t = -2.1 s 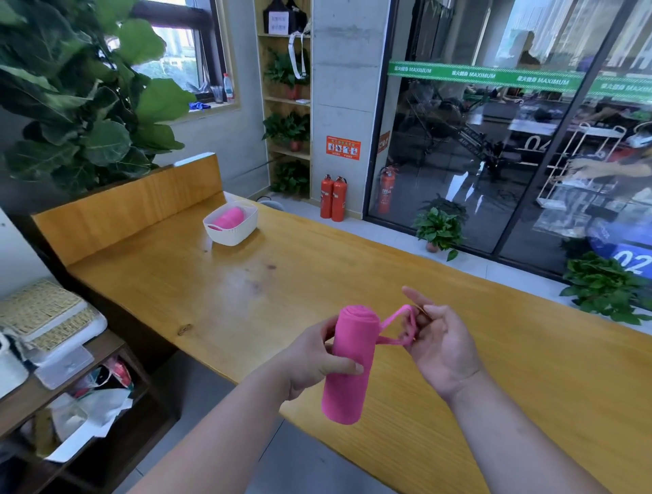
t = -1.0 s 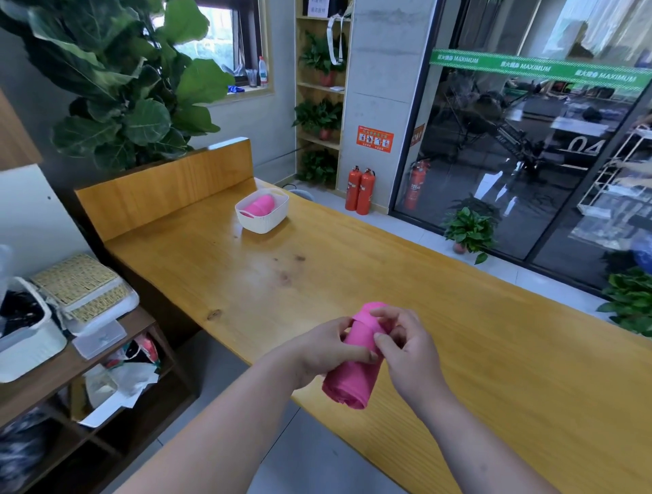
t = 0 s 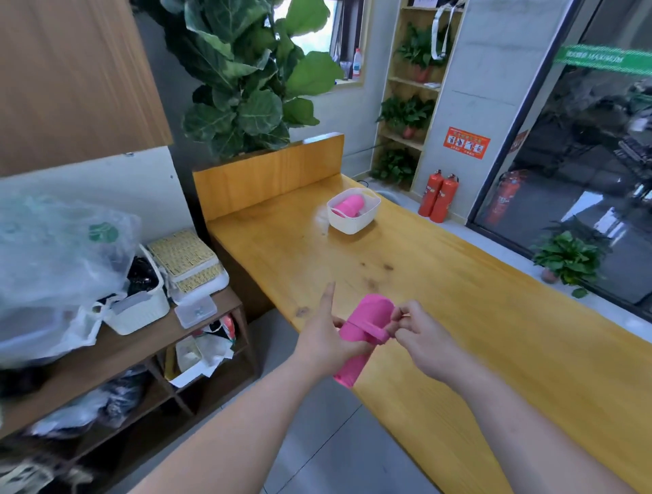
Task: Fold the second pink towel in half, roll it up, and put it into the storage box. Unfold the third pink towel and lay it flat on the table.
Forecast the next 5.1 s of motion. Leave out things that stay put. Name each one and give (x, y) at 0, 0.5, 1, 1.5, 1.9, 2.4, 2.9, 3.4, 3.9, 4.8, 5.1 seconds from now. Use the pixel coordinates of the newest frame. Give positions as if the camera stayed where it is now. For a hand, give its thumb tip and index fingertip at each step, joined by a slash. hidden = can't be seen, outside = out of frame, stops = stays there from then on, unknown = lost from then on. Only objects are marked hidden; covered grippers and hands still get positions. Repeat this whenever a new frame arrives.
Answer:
rolled pink towel: (363, 336) (328, 274) (336, 224) (357, 195) (355, 192) (354, 203) (350, 198) hidden hidden hidden hidden
left hand: (374, 345)/(331, 278) (337, 272)/(307, 242) (331, 217)/(332, 205) (353, 191)/(352, 192) (344, 191)/(351, 189) (338, 212)/(352, 204) (347, 200)/(360, 192) (424, 147)/(446, 123) outside unknown
right hand: (403, 334)/(395, 325) (339, 275)/(341, 260) (332, 229)/(339, 205) (351, 200)/(356, 185) (345, 195)/(356, 193) (346, 209)/(353, 202) (353, 201)/(361, 193) (432, 145)/(448, 126) outside unknown

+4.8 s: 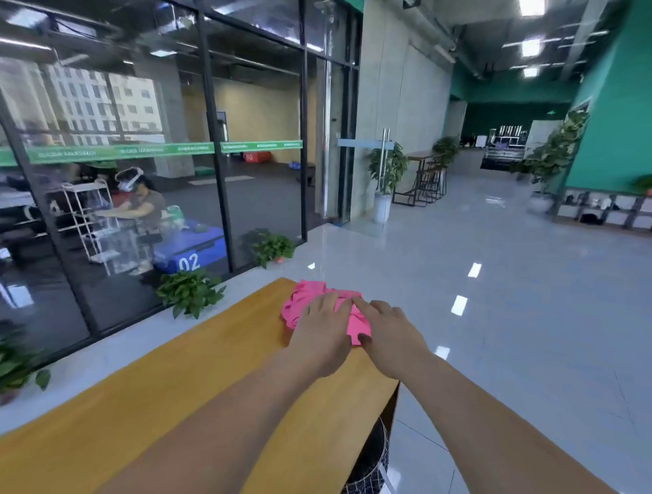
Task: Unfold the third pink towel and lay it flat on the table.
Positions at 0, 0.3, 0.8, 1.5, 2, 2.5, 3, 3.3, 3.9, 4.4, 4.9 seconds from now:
pink towel with loop and tag: (318, 301) (318, 301) (318, 301) (328, 314) (334, 315) (324, 309) (283, 329) (243, 362) outside (143, 471) outside
left hand: (348, 335)/(349, 297) (355, 319)/(355, 290) (343, 323)/(343, 302) (333, 333)/(330, 316) (323, 328)/(324, 323) (311, 327)/(307, 315) (251, 329)/(250, 318) (182, 358)/(185, 349) outside (154, 391)/(133, 415) (227, 444)/(215, 444)
right hand: (361, 331)/(358, 292) (367, 319)/(360, 290) (362, 325)/(352, 305) (356, 336)/(349, 320) (369, 339)/(359, 328) (345, 322)/(336, 314) (297, 317)/(286, 310) (250, 333)/(233, 327) (61, 368)/(42, 371) (177, 335)/(153, 337) (268, 418)/(255, 412)

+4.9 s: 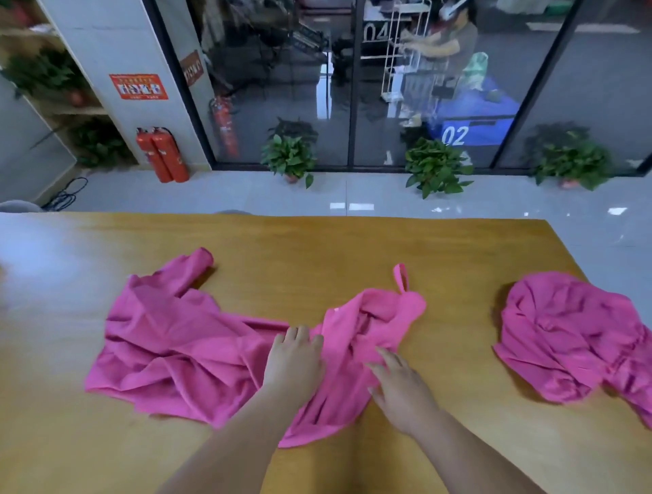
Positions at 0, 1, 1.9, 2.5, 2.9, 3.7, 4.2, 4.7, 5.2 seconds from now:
pink towel with loop and tag: (250, 356) (264, 357) (257, 363) (292, 331) (266, 326) (283, 276) (281, 273) (281, 289) (283, 310)
left hand: (315, 368)/(310, 355) (374, 395)/(386, 385) (317, 351)/(315, 358) (287, 279)/(284, 266) (327, 336)/(317, 303) (340, 269)/(318, 230) (342, 264)/(332, 222) (311, 344)/(314, 328) (323, 391)/(330, 348)
right hand: (369, 384)/(366, 360) (400, 350)/(408, 354) (401, 354)/(398, 342) (397, 323)/(415, 311) (363, 324)/(382, 299) (373, 258)/(375, 227) (372, 254)/(374, 228) (350, 315)/(342, 289) (362, 369)/(344, 336)

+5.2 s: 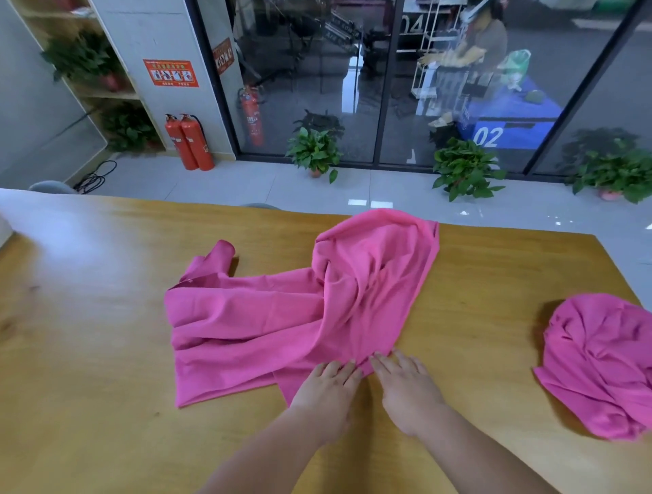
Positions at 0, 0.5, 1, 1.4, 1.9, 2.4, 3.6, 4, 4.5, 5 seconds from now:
pink towel with loop and tag: (311, 316) (344, 345) (349, 360) (357, 355) (373, 363) (393, 395) (418, 392) (410, 383) (406, 374) (354, 340)
left hand: (350, 407)/(358, 361) (358, 453)/(369, 406) (318, 427)/(336, 393) (291, 401)/(305, 384) (290, 341)/(302, 318) (378, 483)/(381, 449) (219, 483)/(234, 415) (177, 375)/(194, 342) (267, 434)/(255, 373) (151, 290)/(175, 248)
right hand: (391, 387)/(373, 349) (385, 436)/(388, 395) (411, 446)/(432, 422) (458, 480)/(435, 450) (529, 471)/(515, 448) (474, 470)/(499, 471) (367, 450)/(364, 444) (386, 384)/(386, 387) (349, 413)/(335, 374) (331, 362)/(327, 357)

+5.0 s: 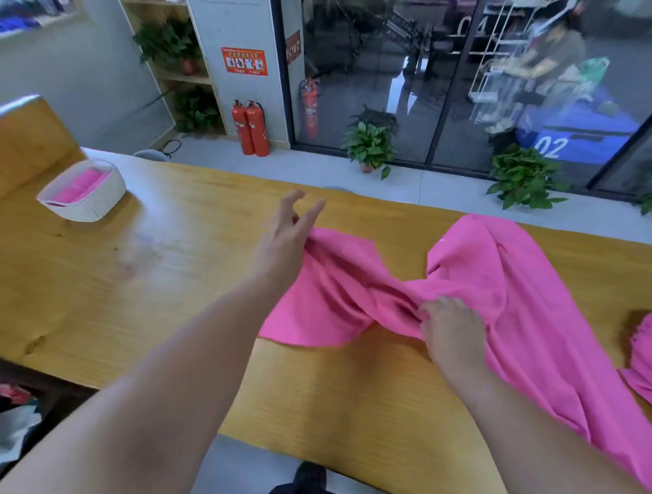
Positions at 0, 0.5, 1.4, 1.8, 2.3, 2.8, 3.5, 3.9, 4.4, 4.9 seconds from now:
pink towel with loop and tag: (469, 300) (428, 327) (414, 330) (414, 322) (403, 311) (310, 282) (314, 277) (298, 296) (272, 304) (262, 311)
left hand: (288, 237)/(317, 202) (291, 321)/(287, 319) (285, 294)/(299, 276) (285, 301)/(297, 296) (271, 284)/(271, 287) (215, 152)/(221, 153) (210, 290)/(222, 276) (180, 284)/(182, 285) (117, 336)/(143, 304) (119, 327)/(124, 320)
right hand: (430, 323)/(425, 319) (390, 346)/(392, 345) (342, 306)/(346, 293) (322, 307)/(322, 304) (317, 270)/(317, 270) (287, 183)/(284, 184) (236, 285)/(251, 267) (240, 307)/(252, 275) (197, 340)/(199, 303) (169, 339)/(182, 338)

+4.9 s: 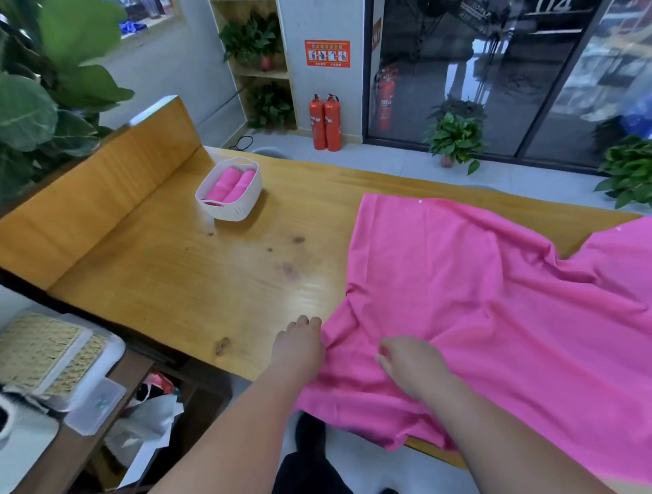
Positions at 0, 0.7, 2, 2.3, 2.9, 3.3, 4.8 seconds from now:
pink towel with loop and tag: (489, 331) (450, 279) (418, 257) (412, 245) (405, 220) (394, 231) (422, 295)
left hand: (317, 337)/(315, 329) (313, 250)/(321, 237) (319, 219)/(317, 212) (329, 219)/(325, 199) (328, 195)/(326, 176) (315, 243)/(316, 225) (256, 338)/(259, 309)
right hand: (377, 354)/(384, 353) (339, 240)/(358, 231) (362, 223)/(377, 210) (357, 216)/(378, 201) (355, 187)/(373, 177) (335, 219)/(350, 203) (328, 372)/(353, 344)

